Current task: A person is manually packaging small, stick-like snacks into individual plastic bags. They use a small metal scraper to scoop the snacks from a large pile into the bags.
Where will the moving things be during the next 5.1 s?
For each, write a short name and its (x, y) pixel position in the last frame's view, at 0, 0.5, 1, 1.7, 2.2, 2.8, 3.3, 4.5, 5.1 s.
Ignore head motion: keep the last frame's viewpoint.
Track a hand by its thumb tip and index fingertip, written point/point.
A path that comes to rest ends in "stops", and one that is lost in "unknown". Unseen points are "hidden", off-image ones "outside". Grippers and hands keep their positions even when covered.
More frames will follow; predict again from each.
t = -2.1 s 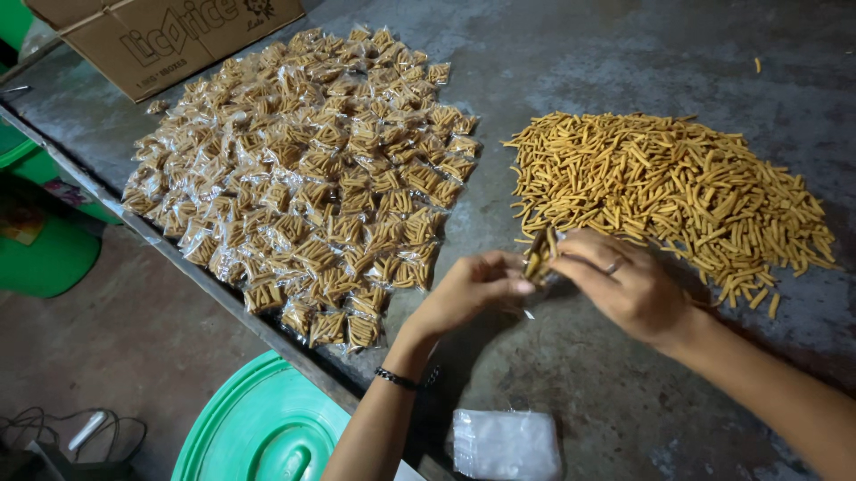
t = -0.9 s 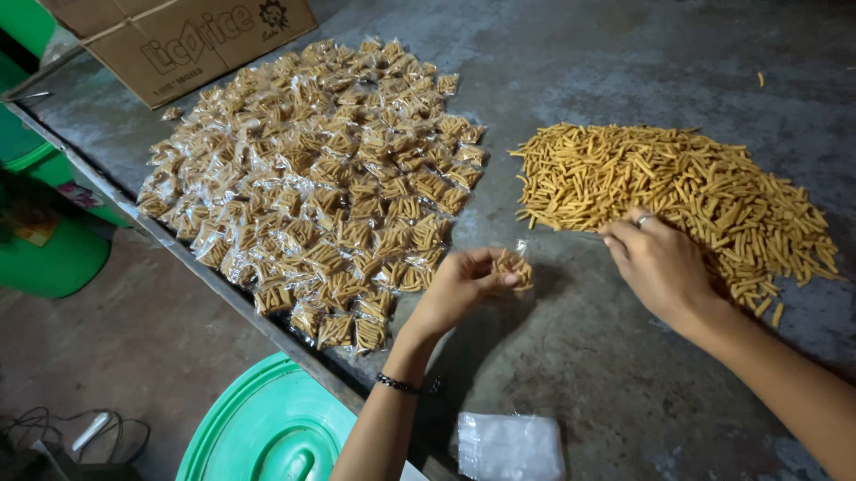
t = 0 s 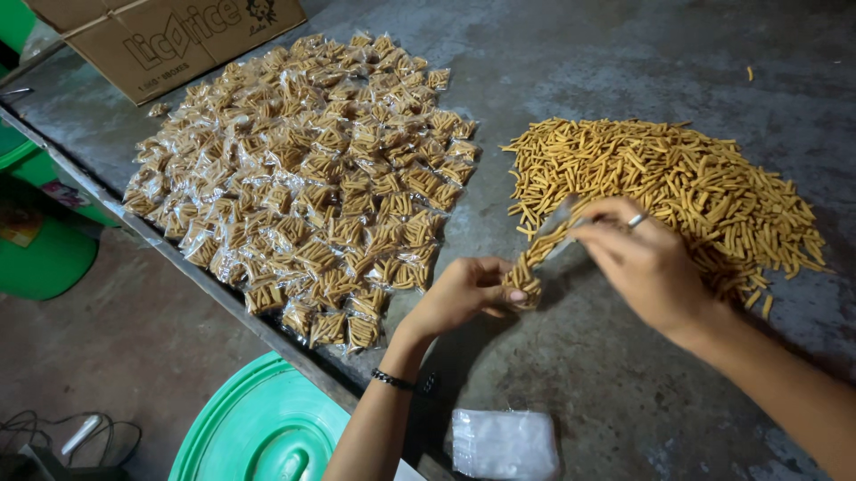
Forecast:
small metal scraper: (556, 226) (551, 254) (631, 244) stops
small clear plastic snack bag: (522, 286) (527, 285) (529, 293) (531, 300) (540, 300) (535, 294) (550, 299) (538, 295) (548, 259)
left hand: (526, 299)/(527, 280) (527, 292)/(528, 279) (532, 299)/(536, 291) (535, 308)/(542, 296) (546, 319)/(550, 302) (547, 310)/(550, 293) (548, 294)/(546, 301) (542, 287)/(539, 277) (535, 277)/(528, 233)
right hand: (586, 235)/(575, 234) (556, 273)/(536, 253) (538, 285)/(526, 257) (573, 245)/(565, 233) (551, 290)/(542, 273) (577, 234)/(567, 218) (550, 274)/(545, 273) (547, 273)/(544, 278) (565, 259)/(576, 280)

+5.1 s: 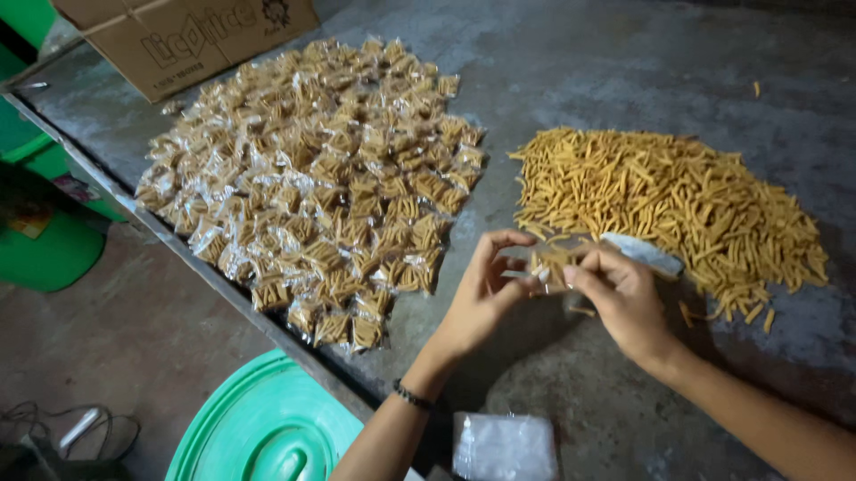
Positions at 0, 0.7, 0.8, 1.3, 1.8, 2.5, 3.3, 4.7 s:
small metal scraper: (642, 254) (642, 254) (642, 254) hidden hidden hidden (585, 224) (545, 258)
small clear plastic snack bag: (550, 267) (387, 202) hidden hidden hidden hidden hidden hidden
small clear plastic snack bag: hidden hidden hidden hidden (508, 442) (517, 390) (523, 291) (510, 281)
left hand: (537, 284)/(531, 242) (394, 185)/(407, 187) (336, 167)/(349, 172) (396, 265)/(384, 254) (498, 429)/(497, 407) (526, 412)/(513, 382) (516, 274)/(518, 275) (517, 269)/(518, 277)
right hand: (567, 268)/(577, 289) (537, 299)/(549, 311) (535, 300)/(547, 314) (570, 267)/(581, 260) (580, 317)/(582, 317) (604, 242)/(603, 240) (590, 244)/(585, 243) (573, 261)/(570, 252)

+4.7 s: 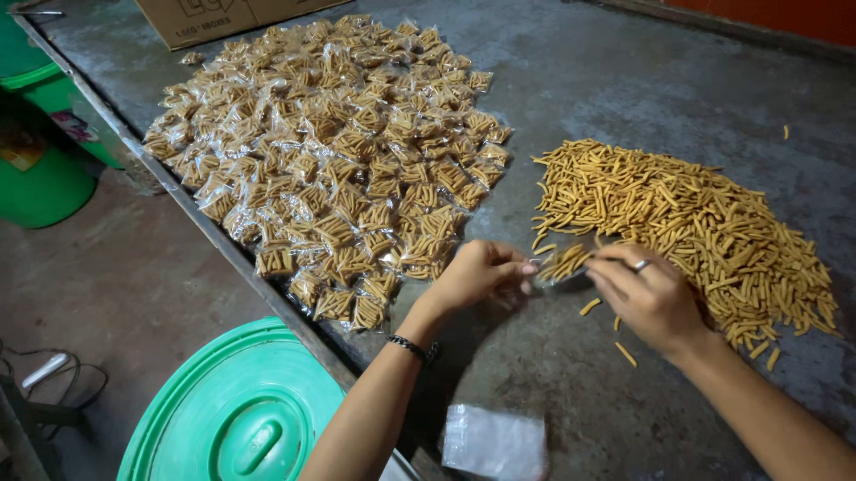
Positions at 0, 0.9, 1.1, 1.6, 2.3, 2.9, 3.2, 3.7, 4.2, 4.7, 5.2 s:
small metal scraper: (568, 263) (633, 197) (673, 392) (633, 314) (593, 236) (586, 229) (568, 247) (600, 222) (581, 240) stops
small clear plastic snack bag: (524, 282) (535, 284) (528, 265) (501, 238) (509, 247) (530, 284) (533, 289) (532, 277) (555, 281) (558, 280) (555, 291)
left hand: (534, 270)/(533, 279) (546, 296)/(547, 287) (536, 273)/(540, 263) (506, 236)/(506, 227) (525, 254)/(522, 239) (537, 298)/(538, 283) (537, 297)/(539, 285) (533, 293)/(533, 283) (559, 301)/(562, 283) (565, 297)/(571, 262) (551, 279)/(554, 272)
right hand: (593, 271)/(592, 261) (679, 223)/(670, 210) (696, 373)/(694, 382) (665, 324)/(653, 334) (616, 253)/(617, 240) (614, 241)/(604, 237) (604, 249)/(596, 247) (628, 232)/(628, 222) (563, 263)/(562, 265) (560, 272)/(561, 271) (564, 262)/(557, 257)

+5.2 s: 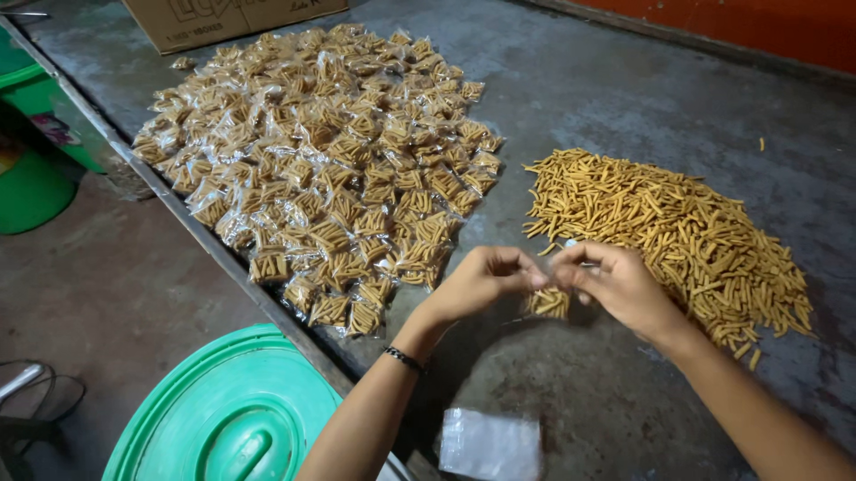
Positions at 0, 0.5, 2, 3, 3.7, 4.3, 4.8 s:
small metal scraper: (572, 244) (572, 244) (597, 261) (603, 242) (565, 246) (585, 235) (583, 233)
small clear plastic snack bag: (547, 295) (541, 267) (434, 228) hidden hidden hidden hidden
small clear plastic snack bag: hidden hidden hidden (533, 233) (518, 256) (531, 270) (530, 271)
left hand: (544, 284)/(546, 277) (538, 264)/(531, 252) (430, 247)/(437, 226) (529, 227)/(523, 231) (522, 244)/(516, 239) (523, 264)/(532, 259) (524, 264)/(524, 256)
right hand: (556, 267)/(549, 263) (558, 264)/(562, 264) (601, 281)/(612, 267) (627, 253)/(630, 248) (596, 255)/(592, 252) (606, 243)/(605, 241) (608, 241)/(605, 239)

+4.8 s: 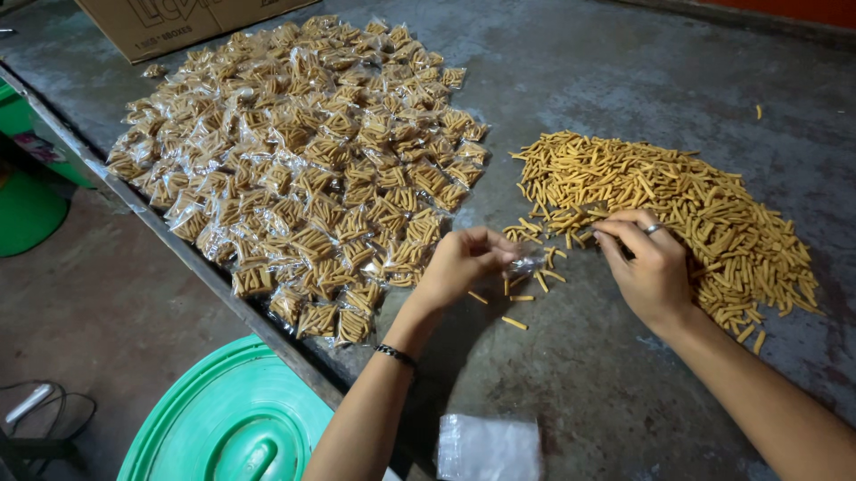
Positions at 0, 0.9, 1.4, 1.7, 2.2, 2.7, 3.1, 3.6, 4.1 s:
small metal scraper: (572, 223) (577, 225) (554, 246) (538, 262) (559, 240) (582, 215) stops
small clear plastic snack bag: (522, 265) (524, 264) (519, 274) (519, 283) (532, 290) (530, 282) (540, 277) (536, 250) (510, 235)
left hand: (514, 258)/(514, 249) (520, 256)/(521, 256) (526, 269)/(523, 265) (518, 267)/(518, 272) (546, 299)/(547, 285) (535, 289)/(541, 241) (559, 281)/(565, 241) (543, 249)/(548, 240) (519, 257)/(520, 222)
right hand: (600, 229)/(596, 227) (598, 230)/(595, 228) (572, 250)/(568, 254) (550, 282)/(535, 276) (571, 275)/(558, 266) (590, 237)/(587, 221) (529, 308)/(531, 288) (527, 288)/(527, 274) (521, 300)/(516, 241)

